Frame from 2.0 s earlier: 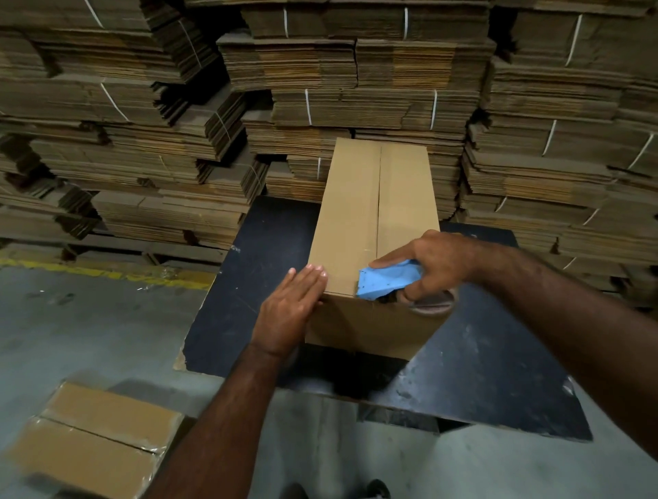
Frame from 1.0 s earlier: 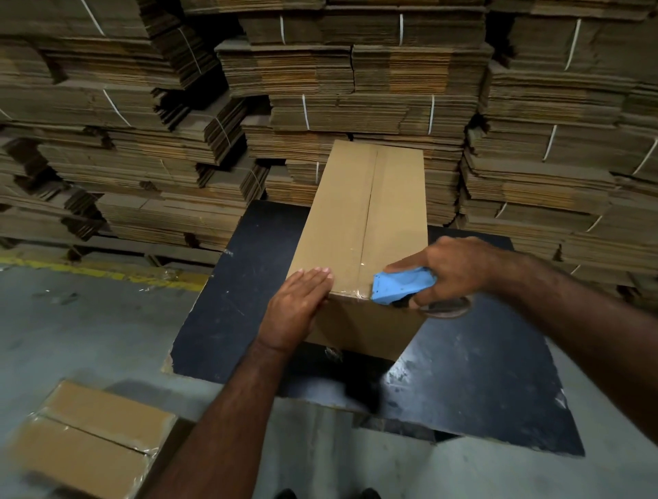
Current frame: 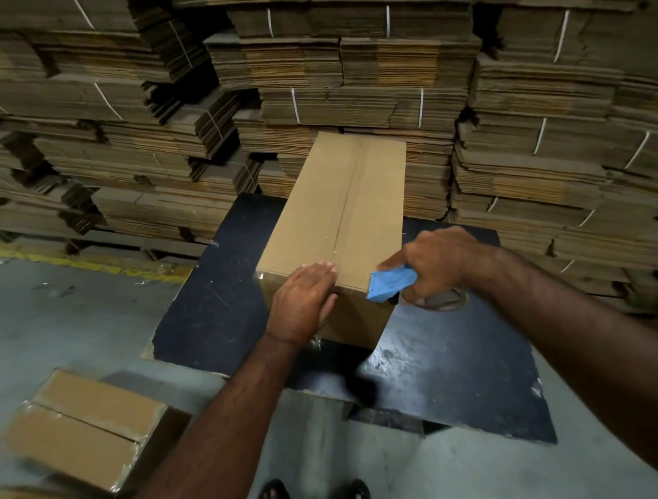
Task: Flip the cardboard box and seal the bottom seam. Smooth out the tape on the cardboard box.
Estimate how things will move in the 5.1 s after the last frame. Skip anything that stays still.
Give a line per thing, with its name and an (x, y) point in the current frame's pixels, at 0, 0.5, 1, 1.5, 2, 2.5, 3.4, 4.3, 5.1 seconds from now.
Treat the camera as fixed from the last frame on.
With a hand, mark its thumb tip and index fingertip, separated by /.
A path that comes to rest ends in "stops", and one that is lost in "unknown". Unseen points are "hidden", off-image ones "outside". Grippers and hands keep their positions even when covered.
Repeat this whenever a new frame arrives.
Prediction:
blue tape dispenser: (403, 285) (410, 285) (427, 291) (456, 307) (433, 307) (446, 322) (460, 351) stops
left hand: (331, 296)/(332, 272) (358, 311)/(362, 278) (381, 322)/(377, 280) (385, 323)/(386, 286) (387, 317)/(405, 277) (379, 326)/(404, 281) (241, 270)/(271, 291) (257, 265)/(248, 268) (273, 264)/(282, 242)
right hand: (398, 294)/(376, 261) (407, 297)/(382, 258) (421, 306)/(399, 264) (452, 320)/(434, 273) (424, 317)/(411, 282) (448, 335)/(460, 314) (338, 268)/(339, 252) (264, 274)/(279, 260) (287, 271)/(302, 255)

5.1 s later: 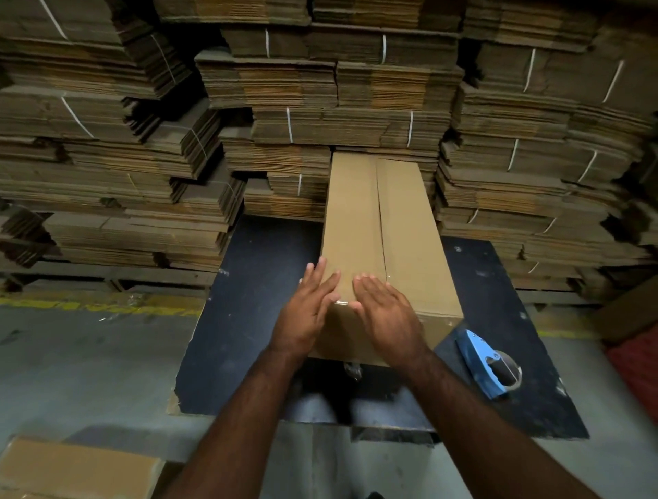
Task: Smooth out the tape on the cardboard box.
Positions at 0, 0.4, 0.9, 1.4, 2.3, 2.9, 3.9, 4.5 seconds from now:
left hand: (333, 295)/(337, 271) (346, 308)/(344, 278) (355, 309)/(361, 287) (368, 305)/(373, 284) (380, 313)/(381, 286) (420, 306)/(410, 285) (390, 332)/(418, 297) (411, 330)/(439, 306)
right hand: (353, 302)/(357, 283) (365, 299)/(367, 275) (381, 304)/(378, 278) (390, 302)/(392, 275) (406, 316)/(407, 282) (437, 305)/(425, 280) (477, 338)/(463, 309) (480, 335)/(478, 303)

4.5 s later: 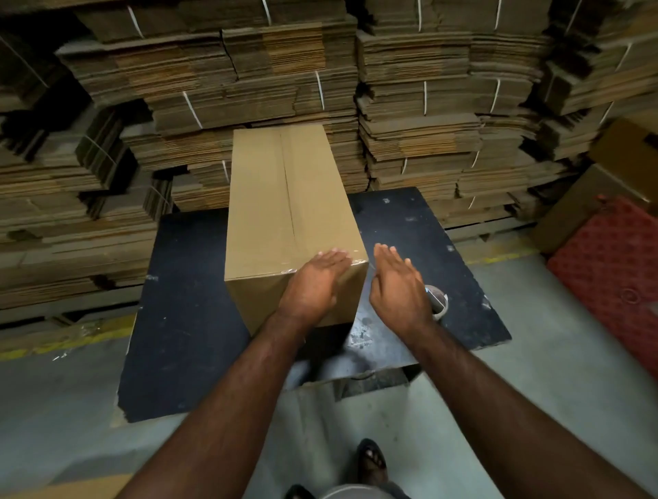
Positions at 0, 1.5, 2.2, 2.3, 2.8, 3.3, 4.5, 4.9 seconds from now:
long brown cardboard box: (293, 224) (293, 224) (293, 224) (293, 224) (293, 224) (293, 224) (275, 241) (265, 241)
left hand: (323, 286)/(345, 258) (332, 276)/(356, 258) (328, 275)/(356, 257) (326, 276)/(354, 257) (325, 274)/(346, 242) (308, 259)/(294, 237) (232, 235)/(209, 215) (286, 269)/(285, 283)
right hand: (382, 275)/(379, 247) (361, 264)/(375, 278) (356, 263)/(377, 269) (364, 263)/(378, 270) (360, 248)/(360, 251) (337, 249)/(340, 232) (222, 312)/(225, 303) (265, 197)/(266, 187)

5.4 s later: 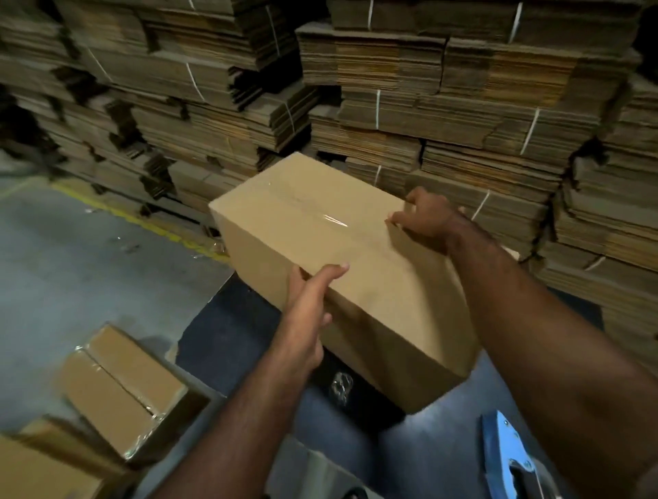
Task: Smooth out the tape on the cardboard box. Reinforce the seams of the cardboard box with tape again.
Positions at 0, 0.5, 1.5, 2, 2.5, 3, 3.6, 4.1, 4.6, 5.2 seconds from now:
long brown cardboard box: (355, 273) (417, 297) (397, 320) (408, 298) stops
blue tape dispenser: (514, 463) (514, 463) (514, 463) (514, 463) (497, 487) (597, 493) (390, 434) (403, 421) (466, 449) (423, 403)
left hand: (353, 265)/(330, 255) (390, 245)/(378, 233) (333, 398)/(340, 332) (336, 378)/(351, 318) (339, 375)/(349, 311) (453, 362)/(446, 377) (349, 344)/(353, 374) (372, 371)/(380, 374) (428, 393)/(441, 410) (338, 335)/(338, 340)
right hand: (390, 216)/(409, 201) (460, 288)/(494, 279) (395, 423)/(432, 375) (502, 445)/(494, 464) (495, 483)/(497, 484) outside/(623, 460) (360, 477)/(397, 410) (382, 469)/(414, 399) outside/(482, 417) (431, 458)/(434, 362)

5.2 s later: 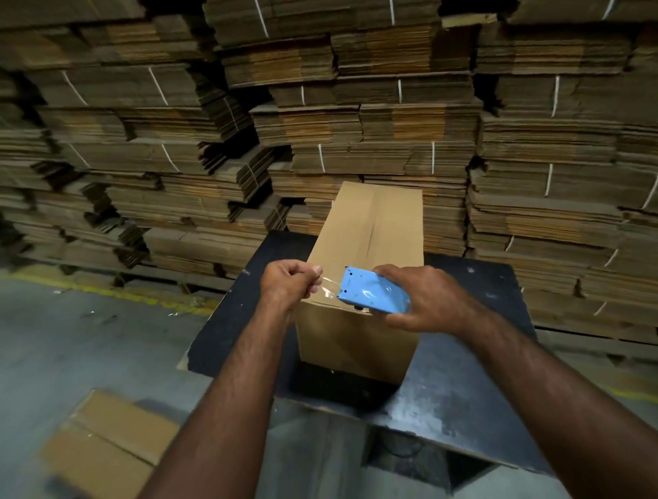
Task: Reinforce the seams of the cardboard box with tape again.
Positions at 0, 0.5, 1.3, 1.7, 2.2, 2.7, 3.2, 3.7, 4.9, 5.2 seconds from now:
blue tape dispenser: (374, 292) (353, 298) (338, 297) (340, 299) (335, 296) (364, 299) (361, 301) (364, 300) (408, 296) (408, 296)
left hand: (317, 270)/(318, 273) (288, 281)/(286, 285) (278, 303)/(273, 274) (287, 321)/(282, 284) (301, 315)/(308, 293) (300, 311)/(306, 291) (304, 350)/(285, 306) (319, 324)/(323, 292) (324, 319)/(338, 287) (362, 331)/(371, 296)
right hand: (383, 314)/(375, 267) (343, 315)/(349, 283) (330, 313)/(334, 284) (329, 314)/(331, 274) (318, 307)/(324, 279) (352, 310)/(353, 282) (349, 311)/(351, 283) (353, 309)/(351, 281) (395, 303)/(392, 276) (394, 307)/(393, 280)

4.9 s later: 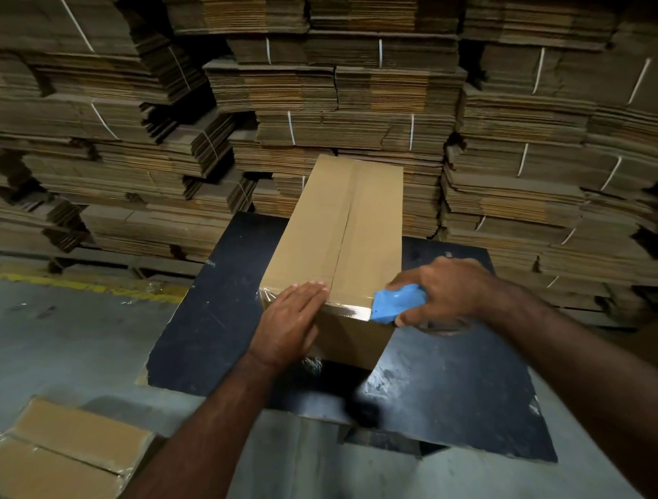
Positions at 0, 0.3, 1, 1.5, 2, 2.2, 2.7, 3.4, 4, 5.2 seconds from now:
blue tape dispenser: (407, 307) (408, 306) (445, 319) (458, 331) (474, 358) (464, 353) (463, 390) (449, 392) stops
left hand: (309, 328)/(324, 292) (353, 342)/(362, 302) (376, 347)/(390, 304) (372, 352)/(391, 308) (382, 340)/(409, 300) (381, 343)/(407, 302) (384, 349)/(405, 302) (250, 287)/(274, 311) (252, 296)/(255, 302) (289, 293)/(295, 273)
right hand: (395, 318)/(388, 282) (393, 322)/(387, 286) (428, 330)/(418, 290) (448, 340)/(437, 301) (460, 370)/(449, 336) (458, 369)/(459, 334) (442, 414)/(455, 372) (291, 292)/(295, 273) (267, 287)/(274, 276) (310, 301)/(323, 279)

